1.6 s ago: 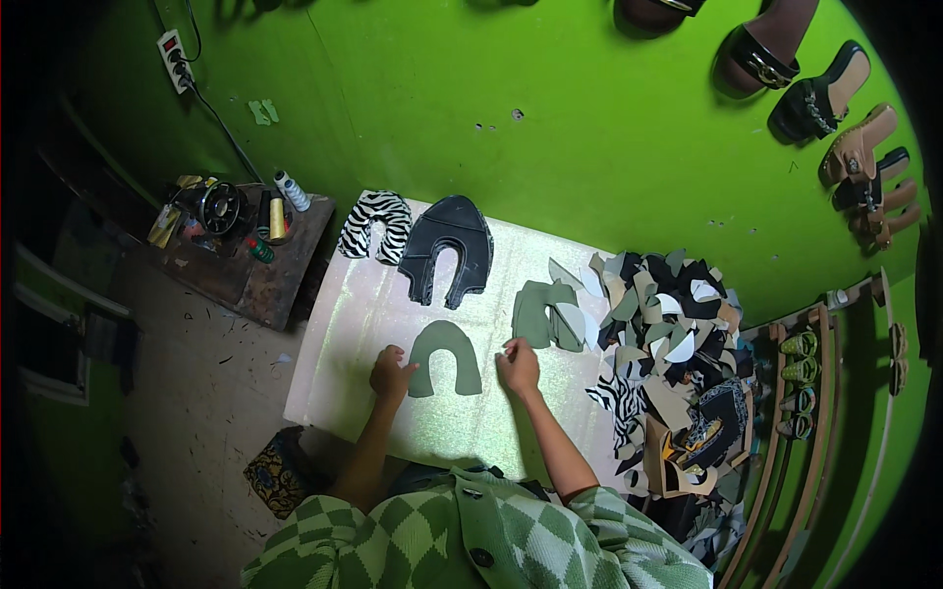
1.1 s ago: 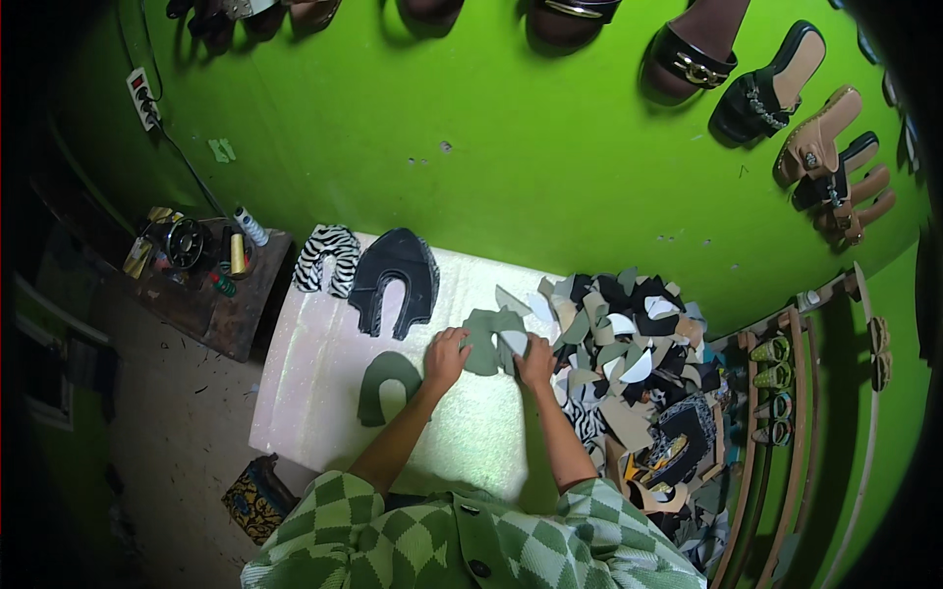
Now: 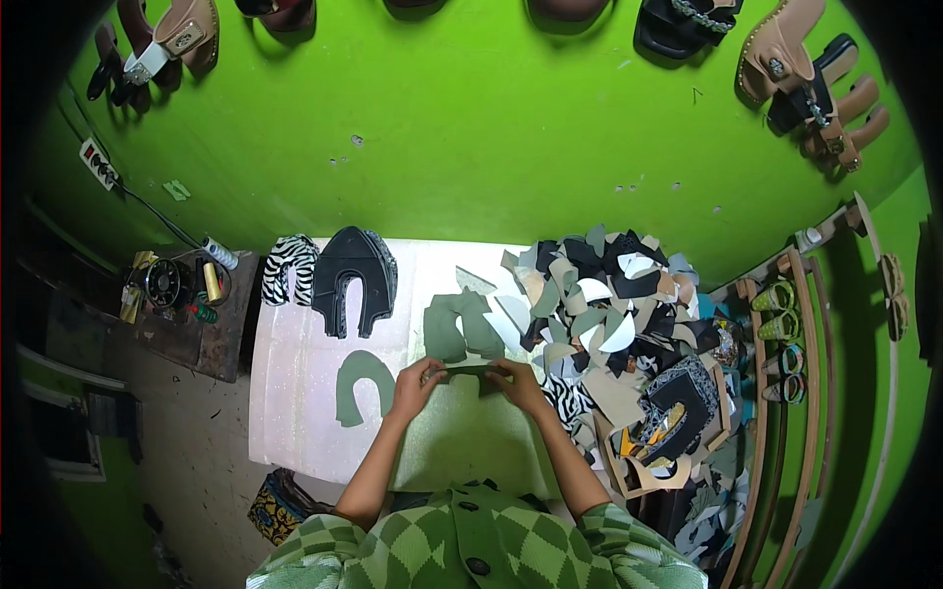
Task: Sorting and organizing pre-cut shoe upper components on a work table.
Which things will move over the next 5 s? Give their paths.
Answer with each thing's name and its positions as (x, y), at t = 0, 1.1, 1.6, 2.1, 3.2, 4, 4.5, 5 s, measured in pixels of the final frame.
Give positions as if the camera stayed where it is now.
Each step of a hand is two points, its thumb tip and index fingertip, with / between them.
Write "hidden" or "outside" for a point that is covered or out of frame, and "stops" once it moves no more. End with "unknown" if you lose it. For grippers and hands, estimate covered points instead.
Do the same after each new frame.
green U-shaped shoe upper piece: (467, 368) (479, 404) stops
green half-moon toe cap: hidden (545, 325) (479, 388) (479, 385) (475, 388) stops
left hand: (443, 373)/(439, 366) (449, 401)/(448, 395) (468, 382)/(471, 380) (464, 389)/(464, 378) (454, 400)/(448, 393) (470, 427)/(467, 403) (469, 423)/(469, 400) (457, 427)/(456, 405)
right hand: (489, 376)/(491, 368) (554, 333)/(553, 325) (489, 404)/(484, 394) (495, 392)/(496, 382) (498, 387)/(502, 387) (492, 415)/(482, 396) (499, 414)/(483, 395) (513, 404)/(495, 390)

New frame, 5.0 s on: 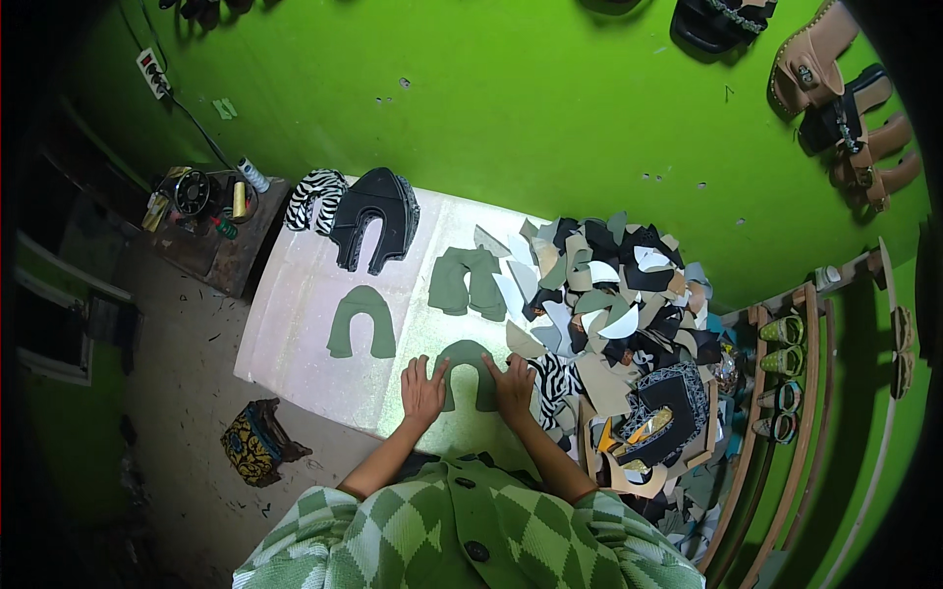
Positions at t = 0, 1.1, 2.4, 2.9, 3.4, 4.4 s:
green U-shaped shoe upper piece: (466, 364) (457, 356) (370, 313) (362, 311) stops
green U-shaped shoe upper piece: (467, 264) (467, 264) (467, 264) (467, 264) (465, 269) (470, 364)
green half-moon toe cap: (466, 349) (456, 344) (366, 297) stops
left hand: (442, 382)/(447, 360) (440, 355)/(432, 351) (350, 312)/(345, 299) (389, 304)/(388, 285) (449, 273)/(446, 264) (440, 353)/(439, 341)
right hand: (503, 373)/(488, 355) (468, 351)/(476, 351) (393, 313)/(401, 305) (463, 289)/(466, 267) (483, 278)/(486, 255) (567, 321)/(569, 311)

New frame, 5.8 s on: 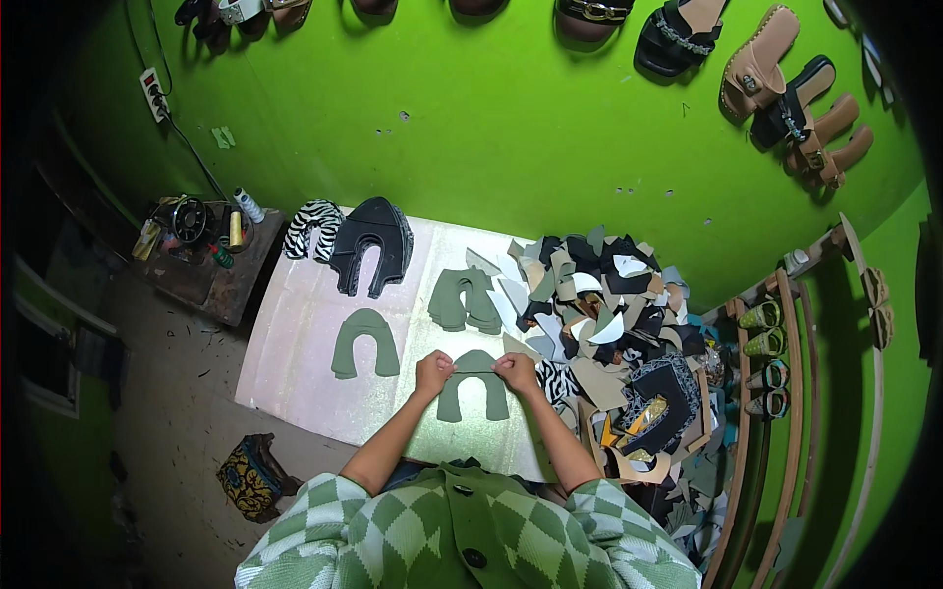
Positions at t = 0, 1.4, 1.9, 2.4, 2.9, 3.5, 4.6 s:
green U-shaped shoe upper piece: (473, 375) (473, 375) (473, 375) (473, 375) (473, 375) (473, 374) (367, 339)
green half-moon toe cap: (474, 361) (473, 362) (473, 362) (473, 362) (473, 362) (472, 363) (368, 324)
left hand: (456, 367)/(450, 363) (459, 394)/(466, 374) (465, 400)/(465, 374) (465, 404)/(464, 375) (458, 385)/(452, 365) (455, 375)/(447, 370) (358, 338)/(350, 333)
right hand: (492, 367)/(499, 367) (484, 393)/(476, 373) (480, 397)/(475, 374) (481, 399)/(477, 375) (503, 377)/(504, 364) (482, 374)/(497, 371) (388, 342)/(396, 337)

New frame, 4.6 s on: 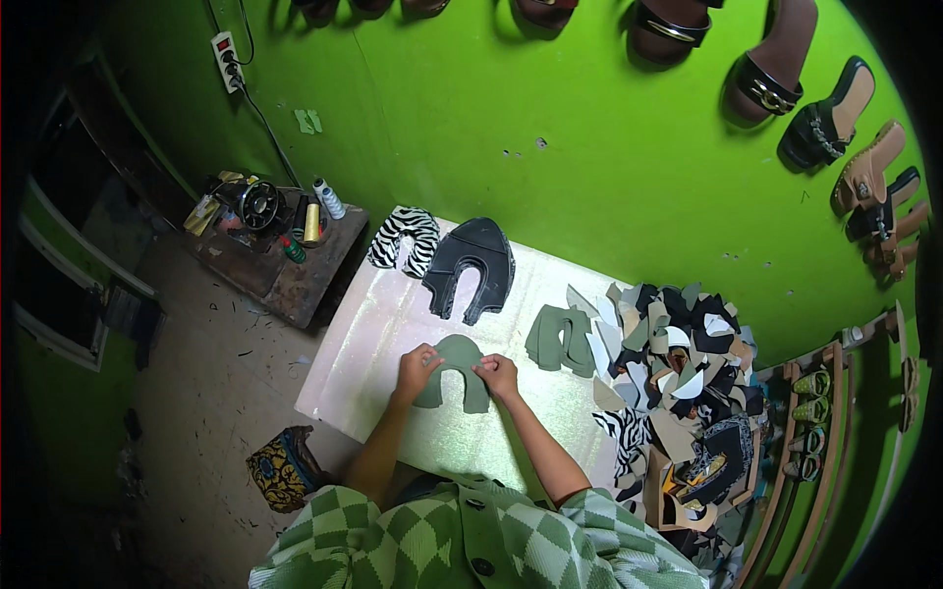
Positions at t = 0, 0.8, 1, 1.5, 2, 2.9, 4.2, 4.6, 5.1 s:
green U-shaped shoe upper piece: (563, 320) (563, 320) (563, 320) (563, 320) (563, 320) (562, 323) (563, 408) stops
left hand: (443, 361)/(434, 355) (448, 358)/(439, 350) (448, 357)/(439, 347) (454, 383)/(450, 354) (451, 373)/(451, 350) (542, 328)/(540, 318) (553, 352)/(558, 334) (563, 327)/(569, 308) (564, 314)/(568, 307)
right hand: (473, 369)/(481, 364) (484, 361)/(490, 361) (484, 362)/(489, 359) (468, 386)/(468, 360) (497, 369)/(484, 350) (578, 326)/(582, 322) (599, 341)/(597, 327) (589, 315)/(591, 301) (624, 305)/(622, 299)

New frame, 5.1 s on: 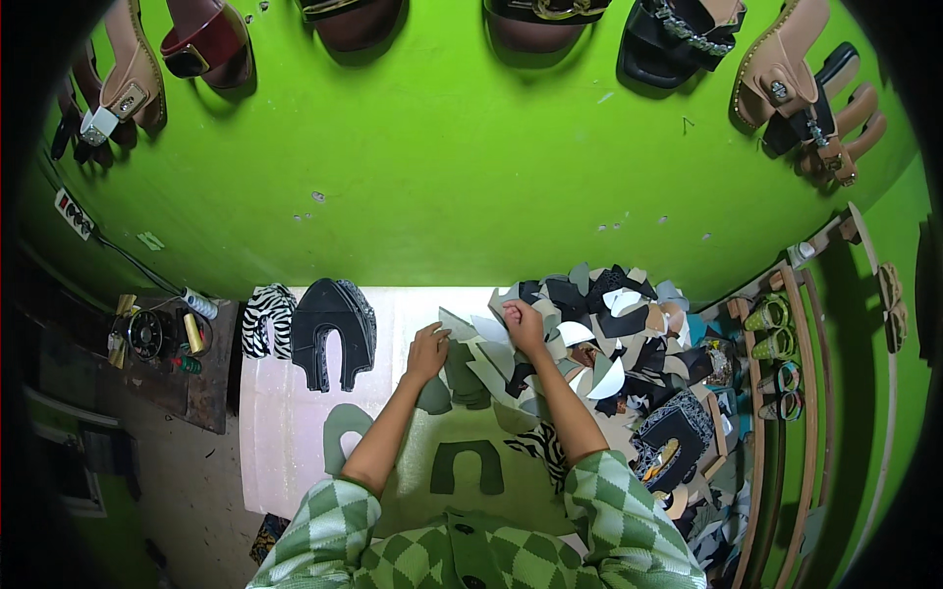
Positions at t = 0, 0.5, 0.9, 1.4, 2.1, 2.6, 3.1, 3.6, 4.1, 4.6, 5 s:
green half-moon toe cap: hidden hidden hidden hidden hidden hidden (564, 369) (510, 396) (467, 423) stops
handful of mixed leather cutouts: (542, 336) (544, 349) (531, 354) (580, 320) (557, 347) (561, 365) hidden hidden hidden hidden hidden
left hand: (446, 343)/(449, 332) (450, 360)/(455, 346) (469, 373)/(471, 351) (476, 374)/(480, 351) (475, 386)/(480, 364) unknown
right hand: (508, 311)/(504, 305) (537, 370)/(538, 337) (549, 357)/(550, 350) (587, 329)/(593, 309) (567, 354)/(569, 331) (584, 357)/(587, 345) (586, 379)/(591, 374) (510, 400)/(511, 393) (486, 428)/(487, 429) (492, 424)/(492, 423) (491, 426)/(494, 425)

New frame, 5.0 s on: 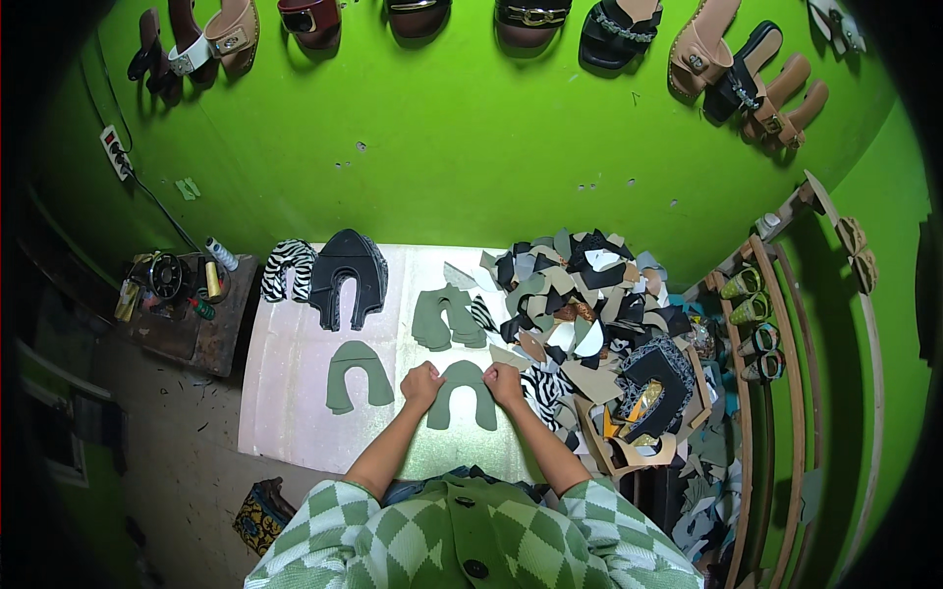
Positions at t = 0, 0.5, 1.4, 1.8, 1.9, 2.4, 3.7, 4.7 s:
green U-shaped shoe upper piece: (463, 383) (464, 383) (464, 383) (464, 382) (464, 382) (466, 384) (365, 364) (366, 364)
green half-moon toe cap: (463, 370) (464, 369) (464, 369) (466, 369) (465, 369) (467, 370) (365, 351) (365, 351)
left hand: (444, 380)/(435, 377) (447, 399)/(449, 382) (442, 383)/(436, 373) (447, 381)/(440, 377) (447, 381)/(440, 378) (446, 382)/(443, 379) (346, 362)/(342, 360) (347, 368)/(343, 365)
right hand: (486, 376)/(488, 376) (479, 394)/(472, 378) (487, 382)/(497, 374) (485, 381)/(490, 378) (486, 380)/(490, 378) (485, 384)/(492, 380) (387, 359)/(393, 358) (386, 362)/(393, 361)

